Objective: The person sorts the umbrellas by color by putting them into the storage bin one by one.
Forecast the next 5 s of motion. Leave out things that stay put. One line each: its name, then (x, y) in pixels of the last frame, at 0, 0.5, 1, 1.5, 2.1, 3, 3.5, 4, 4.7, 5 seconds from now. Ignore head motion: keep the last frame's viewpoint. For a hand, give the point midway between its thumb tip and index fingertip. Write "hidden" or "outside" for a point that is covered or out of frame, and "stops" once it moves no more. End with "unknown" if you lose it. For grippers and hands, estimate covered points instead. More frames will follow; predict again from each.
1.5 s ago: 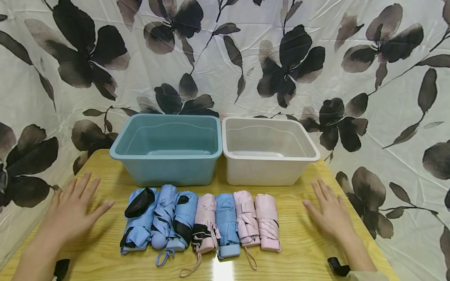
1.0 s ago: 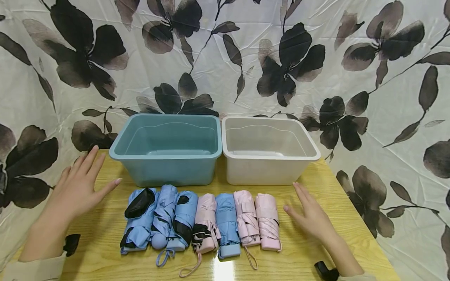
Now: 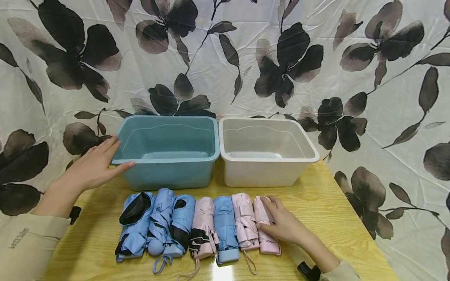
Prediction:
pink folded umbrella: (266, 225) (267, 225) (269, 225) (273, 221) (275, 193) (259, 134) (242, 129) (230, 141) (229, 148) (229, 149)
right hand: (252, 208) (254, 208) (258, 208) (264, 205) (272, 181) (256, 121) (237, 118) (222, 133) (221, 146) (221, 148)

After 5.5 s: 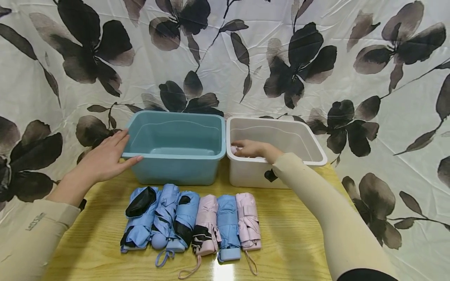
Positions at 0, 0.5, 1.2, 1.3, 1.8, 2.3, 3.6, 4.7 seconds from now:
pink folded umbrella with strap: (248, 222) (248, 222) (248, 222) (248, 222) (248, 222) (248, 222) (251, 221) (259, 191)
right hand: (225, 149) (227, 142) (250, 144) (254, 149) (254, 185) (241, 205) (242, 205) (255, 179)

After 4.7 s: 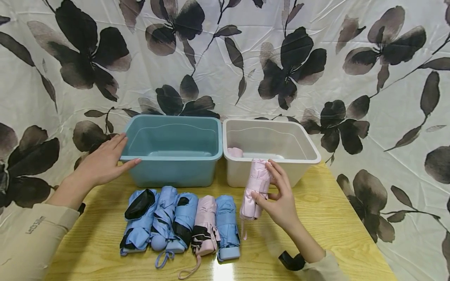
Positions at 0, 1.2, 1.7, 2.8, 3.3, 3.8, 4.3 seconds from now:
pink folded umbrella with strap: (256, 190) (266, 127) (259, 133) (248, 151) (249, 154) stops
right hand: (252, 178) (263, 116) (253, 122) (240, 150) (240, 152) (239, 146) (243, 133)

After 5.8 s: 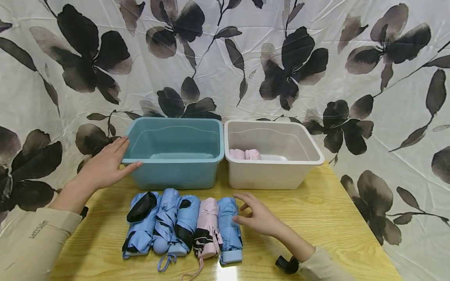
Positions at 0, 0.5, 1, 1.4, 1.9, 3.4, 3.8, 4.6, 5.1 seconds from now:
blue folded umbrella: (230, 229) (230, 230) (230, 230) (231, 229) (234, 224) (232, 140) (216, 123) (191, 133) (177, 141)
right hand: (225, 204) (215, 209) (215, 209) (219, 208) (225, 204) (232, 126) (214, 108) (185, 120) (172, 132)

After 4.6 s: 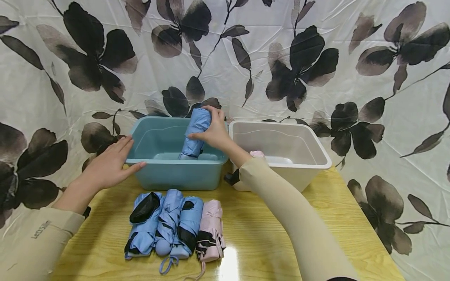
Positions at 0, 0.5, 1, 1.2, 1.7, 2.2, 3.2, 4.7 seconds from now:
blue folded umbrella: (195, 134) (182, 141) (181, 148) (181, 149) (183, 149) (194, 156) stops
right hand: (190, 120) (177, 132) (174, 141) (175, 145) (176, 146) (175, 148) (176, 136) (205, 209)

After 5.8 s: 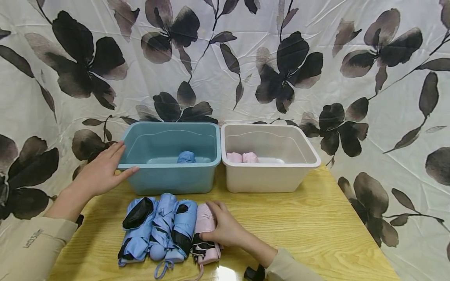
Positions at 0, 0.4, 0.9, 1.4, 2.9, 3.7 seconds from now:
pink and black folded umbrella: (206, 233) (207, 231) (209, 226) (218, 207) (276, 134) (267, 146)
right hand: (197, 215) (199, 214) (203, 211) (215, 194) (275, 124) (260, 136)

